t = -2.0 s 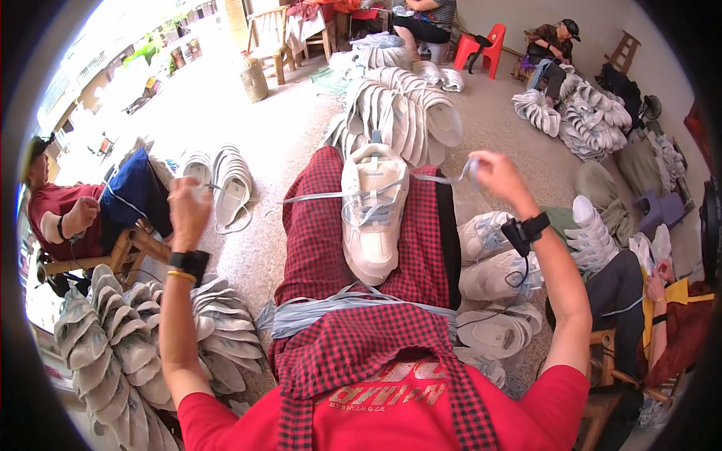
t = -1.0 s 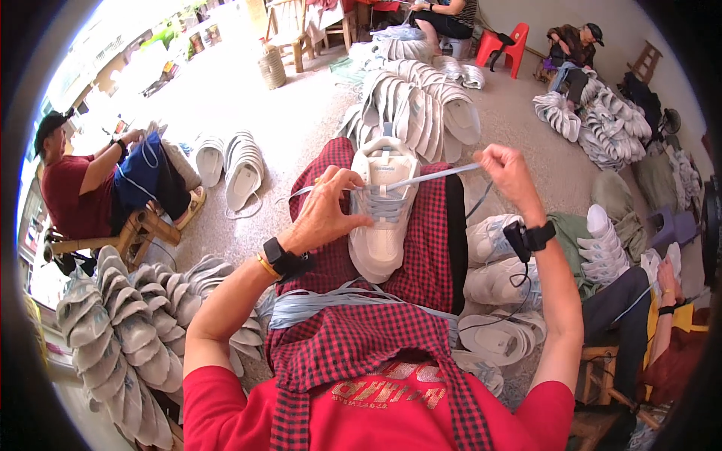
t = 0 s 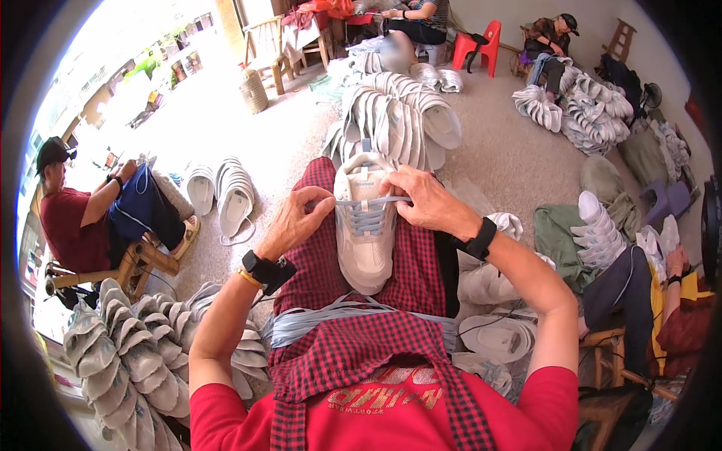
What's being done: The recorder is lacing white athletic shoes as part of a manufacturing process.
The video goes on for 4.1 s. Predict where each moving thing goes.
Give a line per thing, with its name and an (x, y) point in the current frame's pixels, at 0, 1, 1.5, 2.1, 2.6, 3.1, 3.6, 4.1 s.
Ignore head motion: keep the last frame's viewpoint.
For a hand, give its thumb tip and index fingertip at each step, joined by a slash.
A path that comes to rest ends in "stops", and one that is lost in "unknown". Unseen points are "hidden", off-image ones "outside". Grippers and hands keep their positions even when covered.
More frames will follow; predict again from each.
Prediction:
light blue shoelace: (365, 211) (367, 208) (368, 202) (357, 208) (351, 203) (373, 207) (365, 212) (364, 213)
left hand: (333, 203)/(327, 202) (358, 194)/(349, 183) (337, 204)/(334, 192) (198, 212)/(202, 208) (178, 185)/(183, 177) (210, 186)/(214, 174) (330, 202)/(336, 193) (332, 213)/(335, 210)
right hand: (401, 199)/(387, 187) (379, 190)/(381, 184) (406, 189)/(405, 182) (492, 182)/(491, 177) (594, 203)/(593, 202) (517, 199)/(515, 195) (397, 204)/(398, 203) (388, 204)/(394, 198)

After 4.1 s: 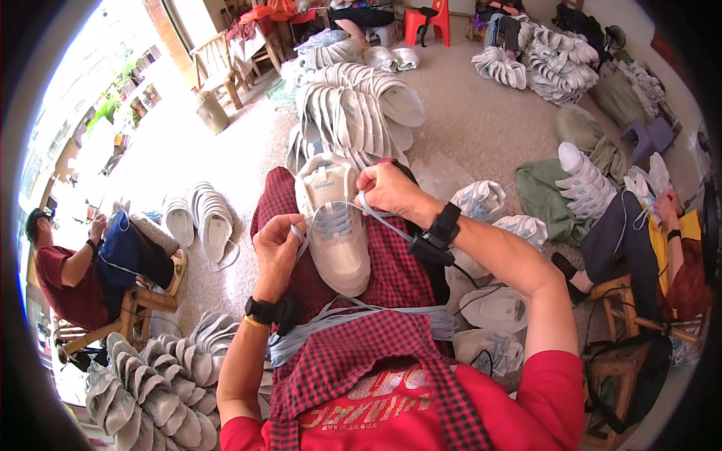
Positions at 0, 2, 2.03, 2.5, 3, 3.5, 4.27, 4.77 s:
white shoe upper with blue lacing: (334, 225) (325, 227) (316, 241) (327, 229) stops
light blue shoelace: (333, 216) (332, 212) (320, 225) (327, 212) (338, 211) (327, 220) (336, 207) (329, 213)
left hand: (300, 224)/(303, 220) (305, 189)/(311, 194) (294, 203)/(299, 208) (303, 201)/(294, 199) (323, 164)/(331, 166) (314, 126)/(331, 141) (267, 226)/(257, 209) (304, 230)/(306, 230)
right hand: (356, 202)/(360, 194) (347, 190)/(341, 184) (331, 203)/(327, 194) (318, 172)/(320, 172) (342, 108)/(337, 119) (340, 137)/(341, 146) (416, 166)/(415, 161) (363, 214)/(364, 206)

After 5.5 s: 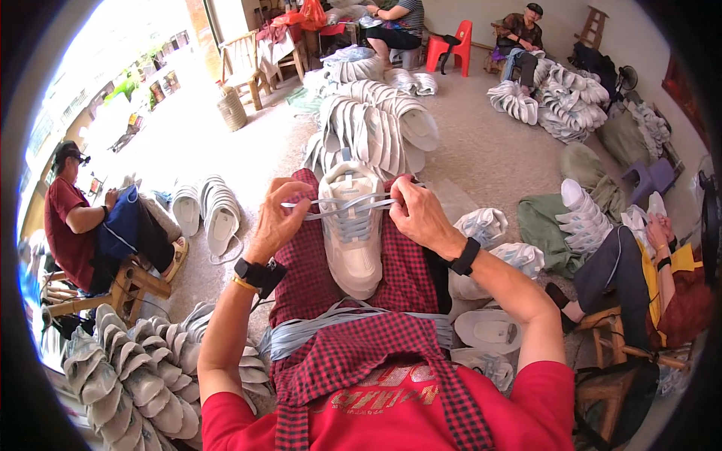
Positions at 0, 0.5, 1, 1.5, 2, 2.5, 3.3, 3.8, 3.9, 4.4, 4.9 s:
left hand: (307, 200)/(307, 191) (252, 192)/(253, 202) (327, 229)/(320, 221) (332, 225)/(327, 203) (318, 213)/(320, 203) (235, 210)/(240, 201) (196, 204)/(197, 191) (315, 206)/(318, 199) (315, 209)/(318, 203) (317, 213)/(319, 206) (327, 206)/(327, 199)
right hand: (397, 203)/(398, 196) (382, 209)/(379, 197) (364, 198)/(368, 194) (448, 148)/(452, 152) (390, 204)/(383, 187) (439, 177)/(435, 174) (451, 189)/(449, 183) (381, 205)/(385, 200) (380, 205)/(385, 198) (372, 198)/(374, 189) (379, 203)/(378, 186)

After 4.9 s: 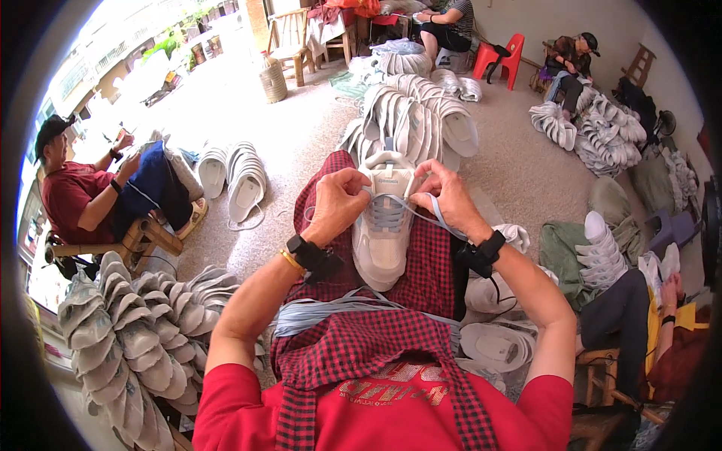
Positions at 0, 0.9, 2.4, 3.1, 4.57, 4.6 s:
light blue shoelace: (387, 209) (387, 214) (392, 195) (385, 199) (382, 196) (378, 195)
left hand: (363, 192)/(364, 185) (374, 187)/(369, 180) (428, 43)/(431, 58) (262, 169)/(267, 169) (265, 169)/(272, 162) (263, 168)/(269, 161)
right hand: (416, 198)/(417, 181) (412, 194)/(412, 194) (425, 148)/(417, 136) (484, 181)/(477, 176) (520, 184)/(519, 182) (521, 183)/(520, 181)

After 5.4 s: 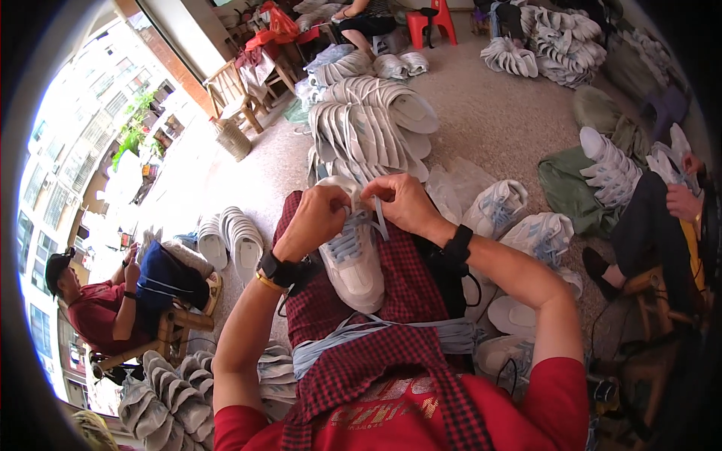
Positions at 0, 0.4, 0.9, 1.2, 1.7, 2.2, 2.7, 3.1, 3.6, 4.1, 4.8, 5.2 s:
white shoe upper with blue lacing: (350, 245) (352, 242) (347, 246) (350, 243) (351, 245) (352, 246) (354, 247) (351, 244) (356, 242) (370, 175) (423, 175) (438, 183)
light blue shoelace: (347, 235) (351, 236) (344, 236) (344, 226) (342, 234) (346, 235) (349, 234) (345, 226) (350, 232) (383, 158) (442, 144) (467, 147)
unlaced white shoe upper: hidden hidden hidden hidden hidden hidden hidden hidden hidden (343, 258) (363, 245) (331, 226)
left hand: (343, 210)/(347, 204) (343, 217)/(349, 205) (308, 206)/(314, 204) (275, 214)/(280, 204) (311, 222)/(313, 217) (318, 224)/(315, 222) (324, 221)/(321, 220) (299, 221)/(302, 219) (303, 245)/(300, 231) (302, 255)/(304, 245) (332, 195)/(328, 198) (292, 183)/(298, 171)
right hand: (369, 203)/(365, 197) (370, 204)/(373, 193) (365, 202)/(368, 204) (382, 207)/(372, 195) (330, 198)/(320, 198) (336, 217)/(316, 204) (333, 216)/(317, 203) (356, 186)/(357, 179) (338, 199)/(337, 188) (375, 129)/(368, 133) (434, 122)/(415, 127) (463, 133)/(437, 132)

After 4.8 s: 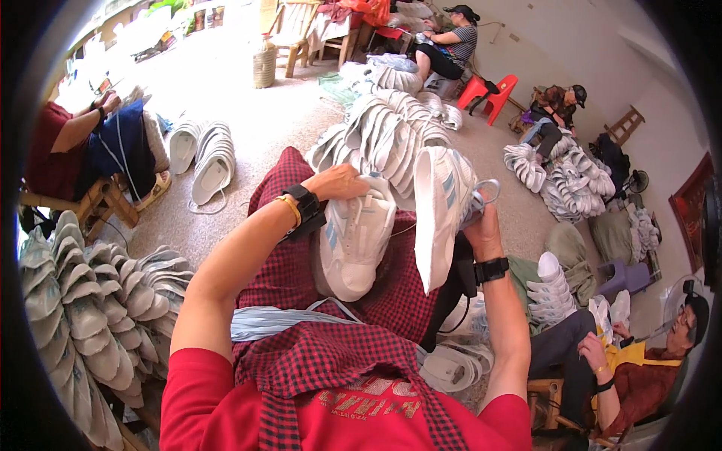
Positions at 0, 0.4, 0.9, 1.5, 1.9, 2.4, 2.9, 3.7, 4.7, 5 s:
white shoe upper with blue lacing: (443, 214) (451, 228) (512, 226) (496, 249) (431, 204) (362, 244) hidden hidden hidden hidden
light blue shoelace: (474, 203) (490, 217) (480, 212) (468, 205) (460, 201) (361, 231) hidden hidden hidden hidden
unlaced white shoe upper: (357, 237) (357, 205) (337, 160) (235, 78) (255, 230) (305, 233) (356, 215) (366, 227) stops
left hand: (359, 179)/(350, 179) (349, 147)/(356, 140) (297, 119)/(298, 108) (215, 111)/(236, 101) (253, 153)/(285, 154) (288, 165)/(307, 169) (348, 163)/(352, 160) (361, 201)/(358, 152) (370, 197)/(369, 148) (373, 202)/(373, 157)
right hand: (482, 185)/(462, 177) (496, 206)/(476, 192) (528, 201)/(519, 198) (532, 231)/(519, 225) (473, 172)/(461, 168) (356, 191)/(362, 188) (413, 169)/(402, 166) (419, 250)/(415, 233) (450, 197)/(445, 199) (422, 201)/(423, 199)

